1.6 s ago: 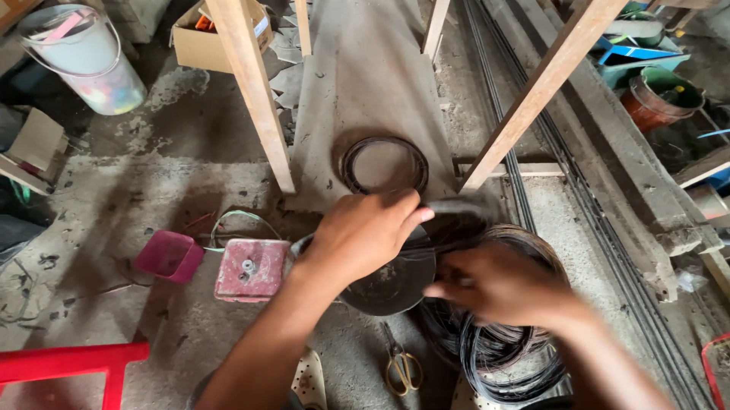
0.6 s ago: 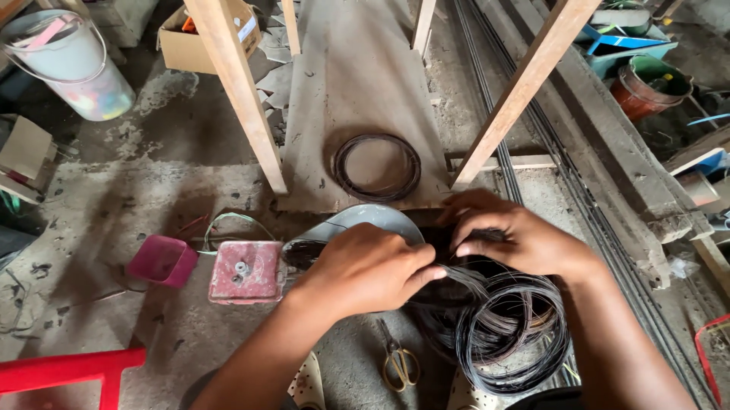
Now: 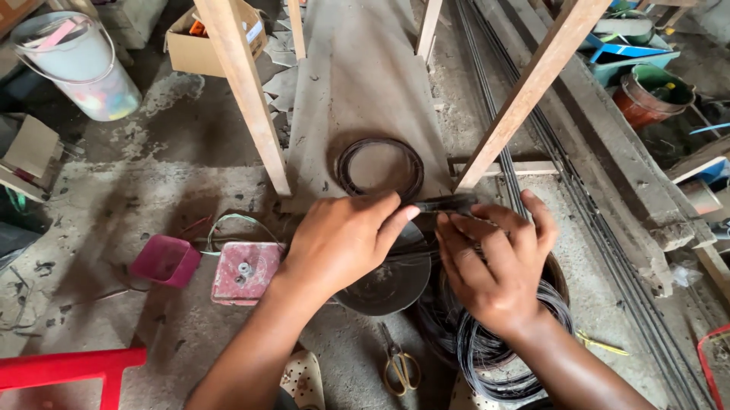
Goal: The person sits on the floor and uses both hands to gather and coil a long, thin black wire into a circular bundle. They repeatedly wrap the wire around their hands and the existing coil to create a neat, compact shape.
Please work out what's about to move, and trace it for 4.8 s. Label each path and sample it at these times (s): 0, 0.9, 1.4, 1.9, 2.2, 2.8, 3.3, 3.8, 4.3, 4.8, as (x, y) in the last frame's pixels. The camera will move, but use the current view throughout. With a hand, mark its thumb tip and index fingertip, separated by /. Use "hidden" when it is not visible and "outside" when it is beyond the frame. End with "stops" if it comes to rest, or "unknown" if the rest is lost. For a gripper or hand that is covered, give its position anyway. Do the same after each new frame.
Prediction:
large black wire coil: (399, 228) (402, 247) (405, 256) (409, 247) (405, 251) (403, 250) (404, 244) (428, 242) (447, 246) (427, 246)
left hand: (412, 213)/(391, 213) (407, 236)/(392, 232) (416, 241)/(395, 244) (415, 254)/(393, 249) (415, 264)/(395, 256) (409, 249)/(389, 244) (403, 247)/(383, 244) (457, 197)/(436, 211) (447, 196)/(439, 199) (443, 189)/(429, 193)
right hand: (438, 226)/(444, 220) (426, 250)/(424, 217) (430, 235)/(428, 215) (438, 247)/(428, 234) (440, 255)/(432, 258) (432, 252)/(435, 241) (423, 253)/(430, 228) (459, 213)/(466, 214) (463, 195)/(469, 202) (453, 205)/(458, 204)

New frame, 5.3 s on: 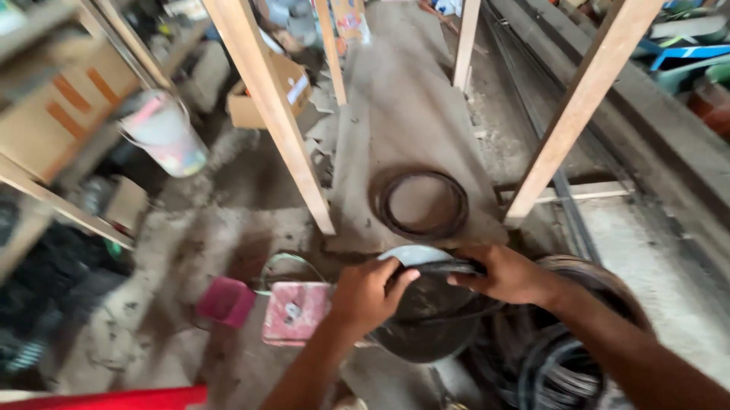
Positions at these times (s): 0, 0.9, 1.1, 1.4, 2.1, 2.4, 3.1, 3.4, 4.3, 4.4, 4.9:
large black wire coil: (428, 294) (438, 278) (432, 278) (431, 250) (418, 244) (421, 246) (433, 241) (429, 234) (456, 169) (456, 167) (446, 176)
left hand: (417, 274)/(399, 273) (405, 261)/(391, 252) (391, 256)/(376, 248) (351, 263)/(335, 219) (333, 232)/(323, 216) (338, 236)/(329, 220) (353, 241)/(356, 234) (352, 234)/(351, 226) (344, 235)/(327, 224) (345, 236)/(328, 226) (338, 231)/(330, 231)
right hand: (446, 275)/(443, 260) (450, 259)/(456, 251) (467, 256)/(471, 259) (498, 225)/(507, 236) (487, 246)/(493, 252) (483, 232)/(493, 256) (485, 242)/(500, 211) (499, 215)/(507, 224) (521, 157)/(520, 171) (525, 150)/(519, 165) (527, 157)/(512, 181)

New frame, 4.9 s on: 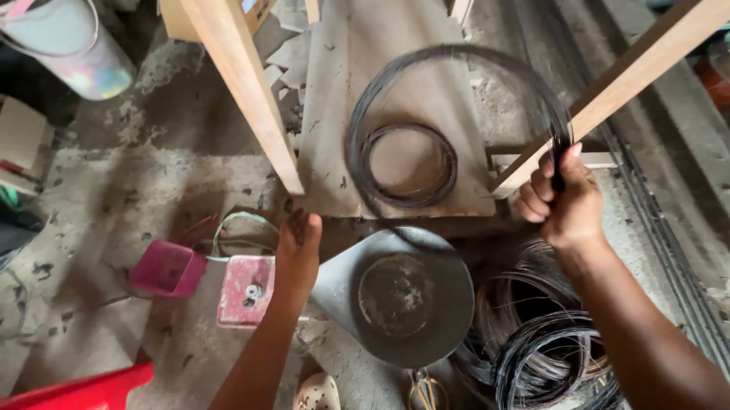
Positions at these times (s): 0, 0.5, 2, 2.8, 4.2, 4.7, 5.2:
large black wire coil: (459, 154) (413, 283) (394, 294) (391, 295) (392, 295) (394, 293) (398, 295)
left hand: (314, 219)/(302, 210) (337, 265)/(327, 267) (317, 276)/(301, 271) (305, 271)/(290, 266) (329, 276)/(309, 264) (328, 271)/(309, 268) (333, 272)/(318, 269)
right hand: (579, 148)/(550, 176) (500, 248)/(481, 263) (469, 272)/(479, 257) (470, 280)/(475, 264) (462, 294)/(469, 272) (466, 286)/(474, 267) (460, 290)/(473, 266)

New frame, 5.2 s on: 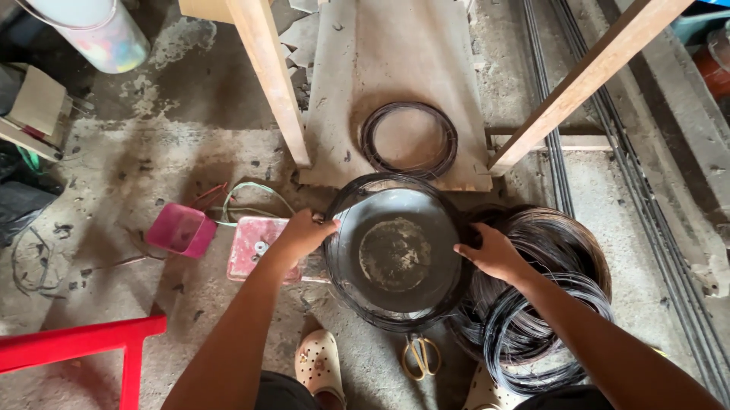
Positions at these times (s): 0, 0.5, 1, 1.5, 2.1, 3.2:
large black wire coil: (398, 252) (402, 241) (409, 204) (431, 145) (433, 106) (412, 119)
left hand: (339, 222)/(325, 223) (349, 201)/(341, 208) (323, 170)/(342, 172) (331, 163)/(331, 162) (382, 221)/(384, 208) (370, 191)/(363, 182)
right hand: (456, 246)/(469, 227) (463, 241)/(475, 220) (475, 211)/(457, 202) (546, 125)/(523, 131) (487, 85)/(475, 101) (468, 108)/(463, 122)

